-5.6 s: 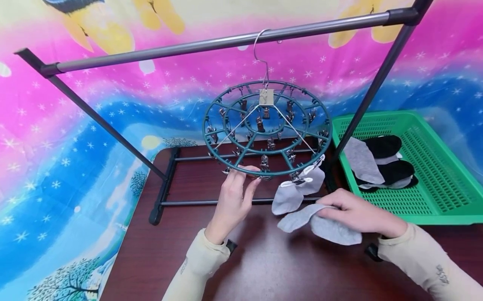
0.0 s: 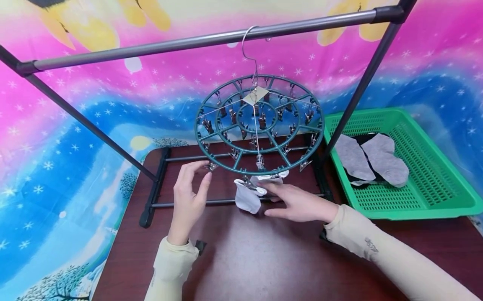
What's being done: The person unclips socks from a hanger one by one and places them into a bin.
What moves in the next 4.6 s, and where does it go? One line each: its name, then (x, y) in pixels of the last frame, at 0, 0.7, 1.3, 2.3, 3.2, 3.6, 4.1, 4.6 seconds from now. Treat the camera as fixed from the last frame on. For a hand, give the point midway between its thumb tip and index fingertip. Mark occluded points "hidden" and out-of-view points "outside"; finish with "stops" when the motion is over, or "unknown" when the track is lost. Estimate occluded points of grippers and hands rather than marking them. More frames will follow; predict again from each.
white ankle sock: (248, 197) (245, 206) (256, 212) (264, 209) (288, 230) (357, 180) (379, 144) (360, 140)
left hand: (211, 168) (228, 178) (248, 181) (245, 182) (239, 180) (235, 179) stops
right hand: (263, 200) (247, 205) (255, 207) (266, 211) (290, 226) (359, 173) (376, 133) (358, 132)

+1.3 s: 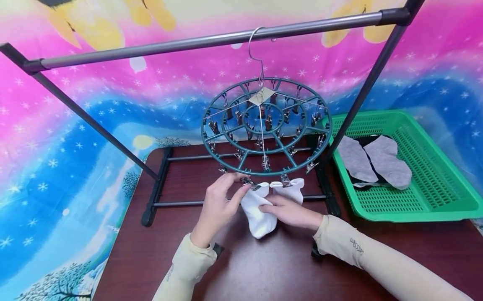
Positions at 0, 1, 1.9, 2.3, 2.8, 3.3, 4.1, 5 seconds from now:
white ankle sock: (259, 212) (267, 209) (293, 230) (362, 181) (383, 146) (363, 142) (372, 142) (371, 145)
left hand: (251, 182) (248, 182) (242, 181) (239, 180) (237, 180) stops
right hand: (258, 208) (269, 211) (293, 227) (363, 174) (379, 135) (361, 134) (385, 127) (392, 135)

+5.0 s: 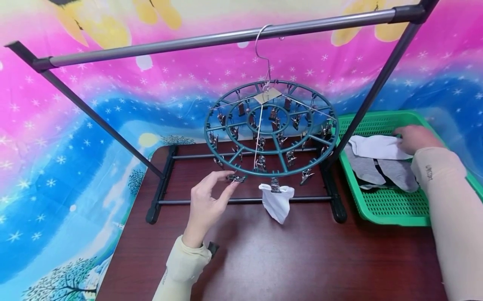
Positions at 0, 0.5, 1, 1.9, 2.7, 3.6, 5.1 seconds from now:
white ankle sock: (276, 202) (276, 202) (276, 202) (261, 200) (277, 206) (283, 206) (293, 219)
left hand: (238, 179) (236, 178) (231, 176) (221, 170) (235, 181) (263, 182) (254, 178)
right hand: (402, 137) (400, 134) (377, 136) (257, 211) (281, 207) (285, 212) (294, 222)

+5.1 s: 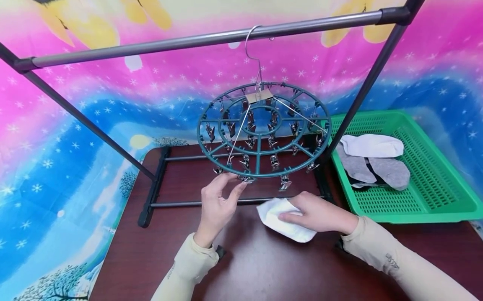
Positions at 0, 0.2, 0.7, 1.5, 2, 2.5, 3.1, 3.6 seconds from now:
white ankle sock: (285, 220) (303, 230) (356, 191) (380, 156) (374, 159) stops
right hand: (287, 222) (301, 226) (351, 184) (377, 147) (372, 156) (389, 149) (395, 152) (394, 155)

